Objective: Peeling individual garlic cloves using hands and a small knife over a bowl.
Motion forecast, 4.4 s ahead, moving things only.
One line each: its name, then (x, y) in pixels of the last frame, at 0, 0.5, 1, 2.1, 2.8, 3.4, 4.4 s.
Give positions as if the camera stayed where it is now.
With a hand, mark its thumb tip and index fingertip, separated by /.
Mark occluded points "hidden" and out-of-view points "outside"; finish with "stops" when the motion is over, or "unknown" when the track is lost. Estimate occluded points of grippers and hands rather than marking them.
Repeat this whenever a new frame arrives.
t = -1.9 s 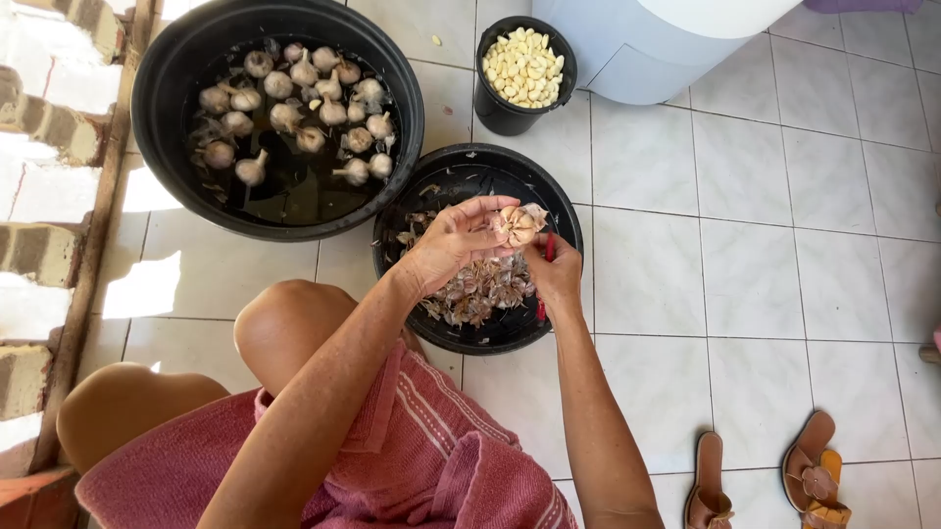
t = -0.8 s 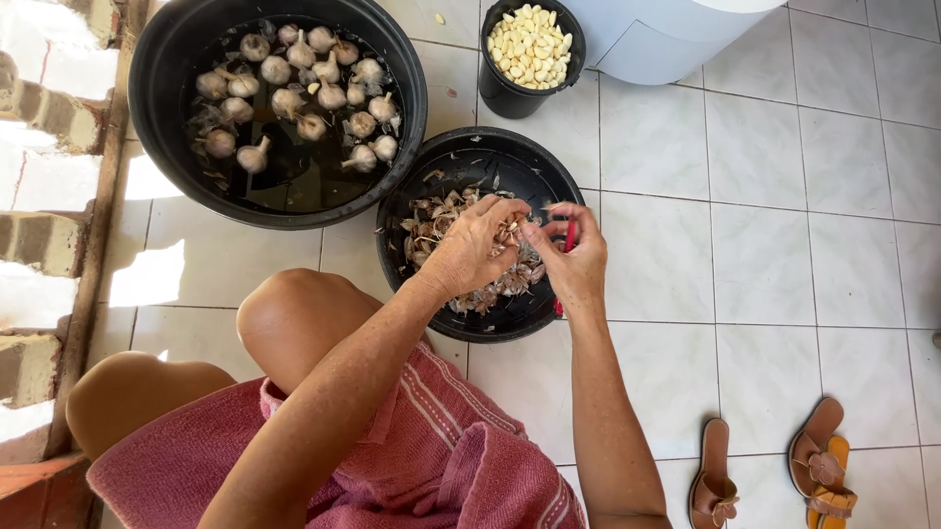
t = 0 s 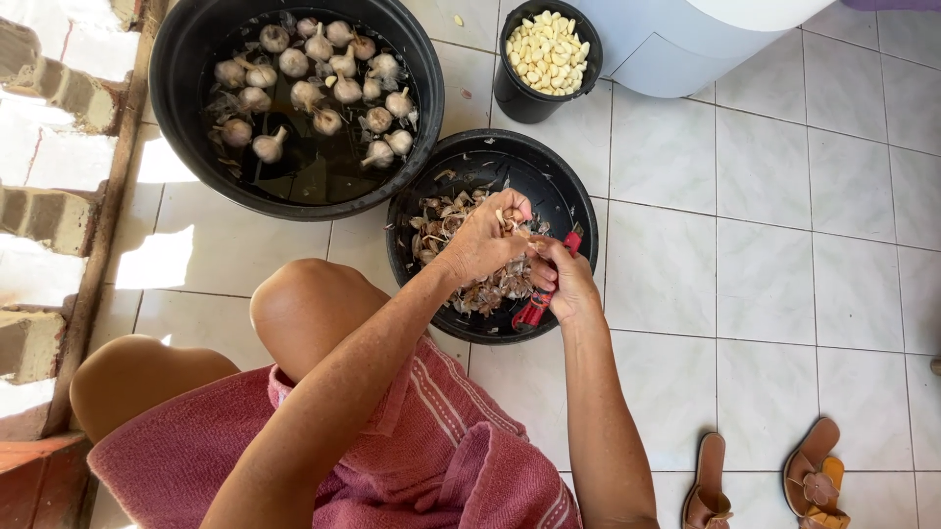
small red-handled knife: (553, 276) (554, 276) (556, 253) (553, 263) (561, 284) (574, 254) (572, 257)
garlic bulb with stem: (509, 223) (508, 227) (509, 225) (510, 229) (507, 227) (497, 237) (500, 245)
garlic clove: (531, 238) (539, 223) (534, 219) (539, 225) (548, 226) (532, 216) (531, 239)
left hand: (522, 245)/(526, 220) (546, 237)/(542, 226) (538, 230)/(538, 218) (540, 232)/(542, 221) (550, 232)/(544, 225) (537, 211)/(533, 212) (533, 233)/(545, 222)
right hand: (533, 244)/(532, 239) (546, 233)/(550, 230) (542, 243)/(542, 215) (547, 248)/(547, 225) (568, 237)/(557, 219) (530, 242)/(564, 208) (539, 246)/(542, 241)

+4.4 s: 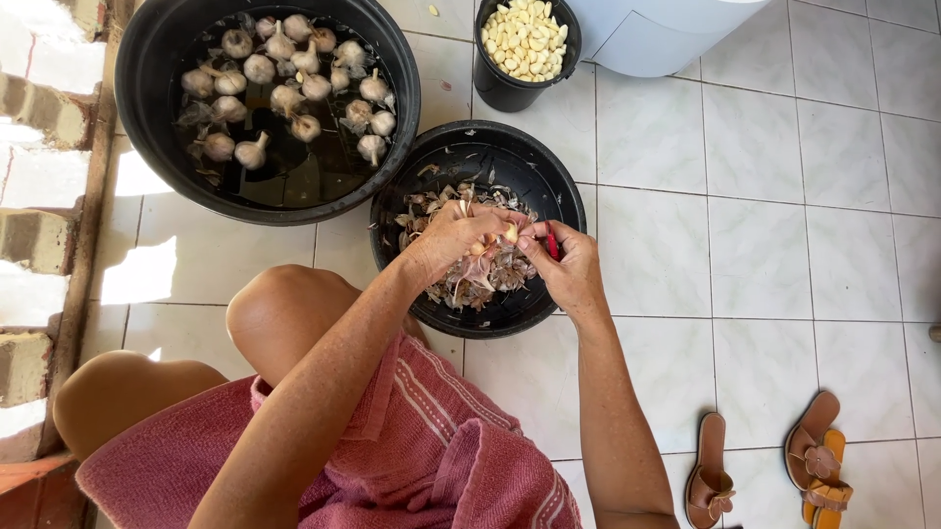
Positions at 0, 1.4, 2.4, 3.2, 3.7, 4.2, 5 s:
small red-handled knife: (553, 250) (593, 157) (552, 266) (541, 266) (530, 248) (549, 250) (547, 249)
garlic bulb with stem: (478, 242) (471, 217) (481, 200) (478, 213) (478, 219) (485, 227) (477, 225)
garlic clove: hidden hidden (547, 223) (504, 210) (502, 212) (510, 225) (510, 225)
left hand: (510, 228)/(523, 216) (490, 242)/(489, 216) (510, 219)/(501, 181) (509, 224)/(504, 205) (512, 220)/(510, 216) (509, 237)/(511, 239) (512, 232)/(512, 226)
right hand: (519, 240)/(521, 235) (568, 121)/(576, 107) (553, 229)/(545, 225) (537, 227)/(531, 208) (520, 238)/(519, 202) (513, 229)/(517, 221) (516, 236)/(521, 224)

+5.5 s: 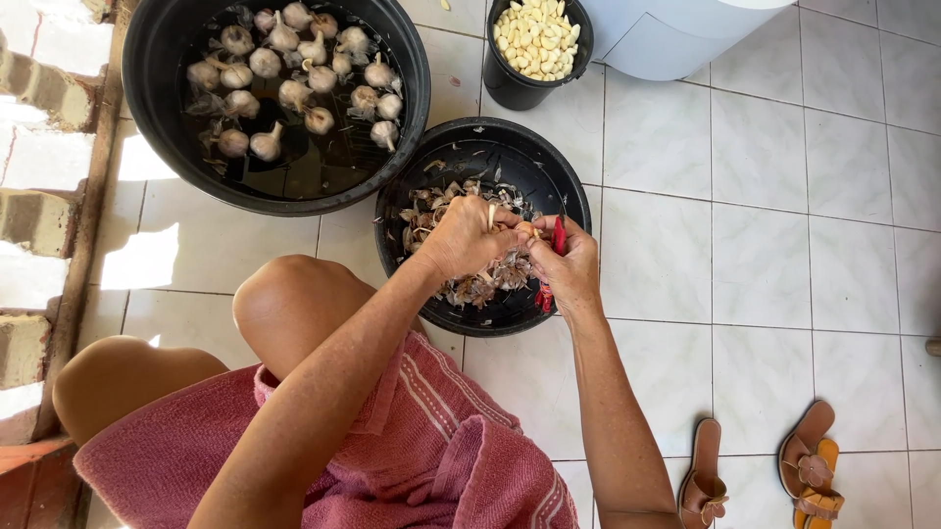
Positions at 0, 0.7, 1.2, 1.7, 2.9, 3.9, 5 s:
small red-handled knife: (556, 253) (561, 243) (558, 264) (541, 249) (541, 266) (536, 245) (533, 260)
garlic bulb with stem: (496, 225) (487, 223) (485, 211) (485, 207) (486, 211) stops
garlic clove: (525, 231) (528, 218) (516, 198) (518, 198) (526, 204) (507, 197) (506, 194)
left hand: (525, 237)/(528, 229) (527, 211)/(524, 218) (519, 205)/(519, 198) (522, 211)/(520, 197) (526, 207)/(528, 193) (507, 201)/(507, 188) (505, 203)/(504, 190)
right hand: (528, 244)/(532, 227) (528, 228)/(539, 209) (553, 211)/(556, 187) (532, 226)/(529, 196) (543, 217)/(535, 212) (526, 229)/(539, 188) (530, 219)/(518, 202)

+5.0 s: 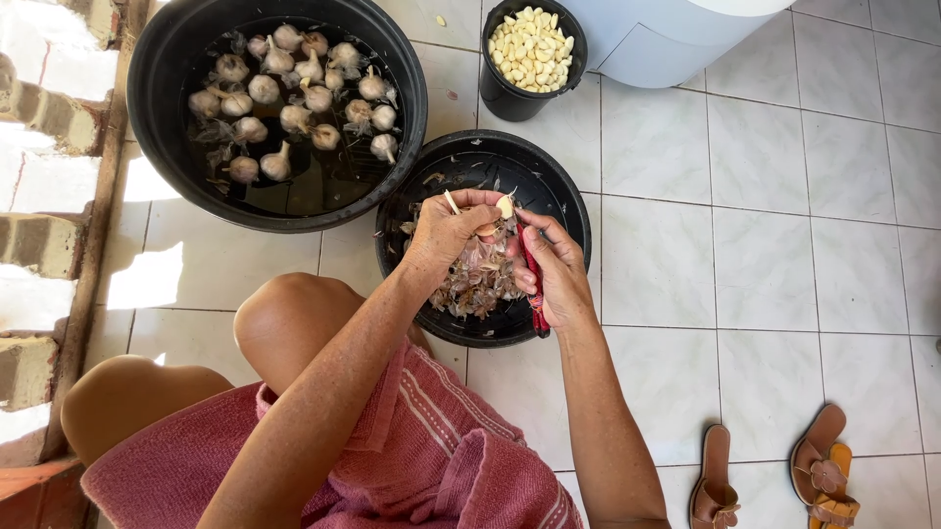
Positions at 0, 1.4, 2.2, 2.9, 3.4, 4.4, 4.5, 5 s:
small red-handled knife: (532, 270) (550, 274) (597, 244) (550, 236) (560, 241) (532, 247) (533, 247) (536, 270)
garlic clove: (504, 206) (521, 223) (510, 224) (513, 206) hidden hidden hidden hidden
left hand: (503, 214)/(502, 201) (521, 236)/(522, 219) (513, 239)/(515, 208) (504, 239)/(493, 202) (507, 228)/(496, 187) (506, 225)/(508, 210) stops
right hand: (528, 230)/(516, 212) (545, 234)/(532, 217) (604, 221)/(619, 192) (514, 204)/(519, 223) (534, 215)/(531, 200) (517, 237)/(519, 204) (517, 236)/(518, 206) (527, 223)/(519, 211)

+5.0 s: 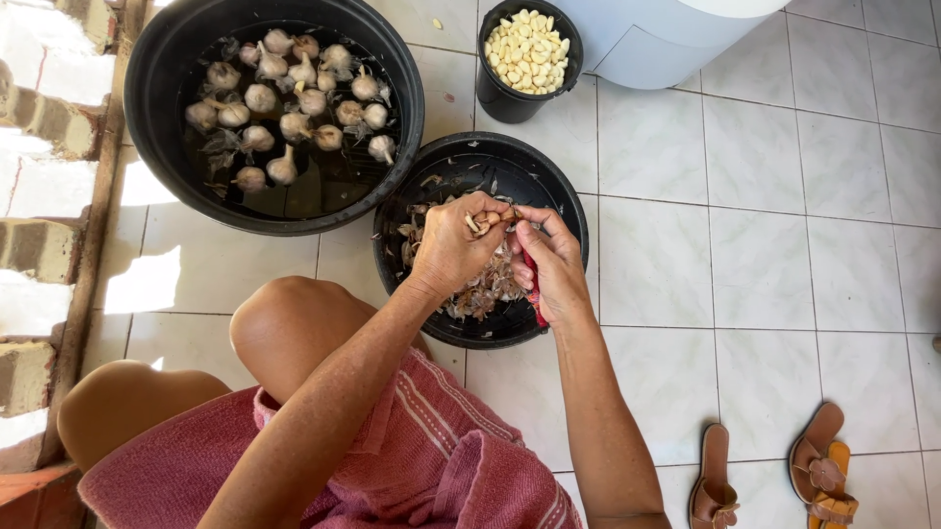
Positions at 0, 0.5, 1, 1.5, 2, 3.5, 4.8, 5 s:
small red-handled knife: (532, 270) (538, 276) (534, 272) (527, 266) (541, 273) (536, 233) (543, 261) (548, 259)
garlic bulb with stem: (482, 223) (474, 228) (469, 218) (470, 219) (474, 215) (469, 219) (476, 199) (451, 202)
left hand: (504, 222)/(508, 209) (514, 221)/(508, 220) (508, 211)/(502, 193) (510, 214)/(503, 197) (513, 225)/(507, 205) (500, 237)/(494, 214) (492, 203)/(495, 181) (455, 207)/(461, 188)
right hand: (523, 223)/(515, 212) (526, 232)/(515, 217) (520, 231)/(520, 209) (527, 224)/(515, 203) (530, 231)/(526, 199) (501, 214)/(501, 215) (556, 211)/(548, 213) (549, 218)/(544, 211)

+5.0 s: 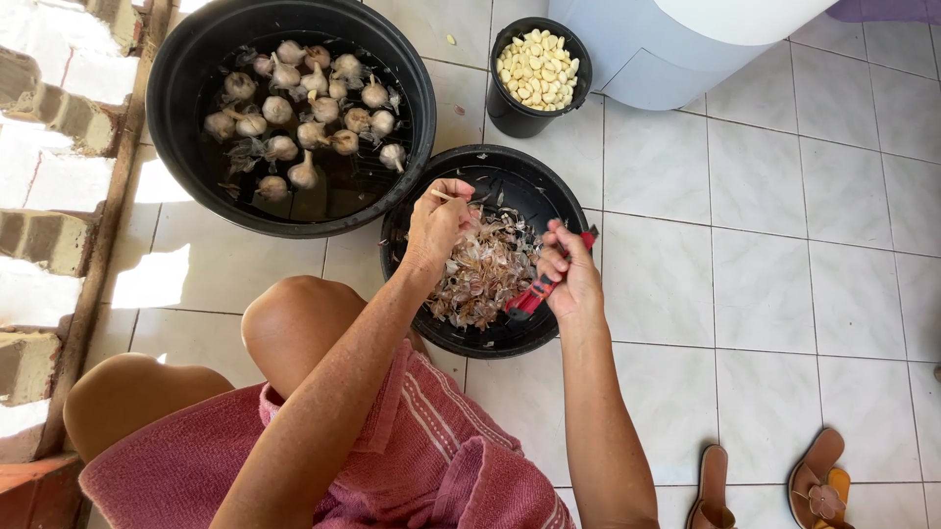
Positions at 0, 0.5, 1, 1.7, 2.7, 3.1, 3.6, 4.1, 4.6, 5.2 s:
small red-handled knife: (554, 270) (520, 257) (525, 255) (495, 277) (545, 280) (542, 280) (537, 279) (526, 288) (534, 287) (547, 281)
garlic bulb with stem: (462, 210) (464, 202) (474, 222) (481, 225) (479, 230) (475, 227) (482, 232) (485, 237) (476, 228) (468, 225)
left hand: (465, 215)/(473, 197) (464, 206)/(479, 178) (481, 232)/(490, 230) (486, 230)/(493, 230) (512, 229)/(509, 227) (506, 230)/(506, 225) (512, 229)/(516, 223) (506, 228)/(513, 221) (515, 234)/(510, 222) (495, 197)/(485, 194)
right hand: (557, 230)/(552, 223) (493, 259)/(497, 257) (506, 264)/(512, 251) (491, 282)/(489, 275) (537, 236)/(544, 221) (535, 248)/(527, 222) (521, 249)/(519, 226) (521, 235)/(517, 223) (529, 240)/(519, 226) (538, 239)/(557, 209)

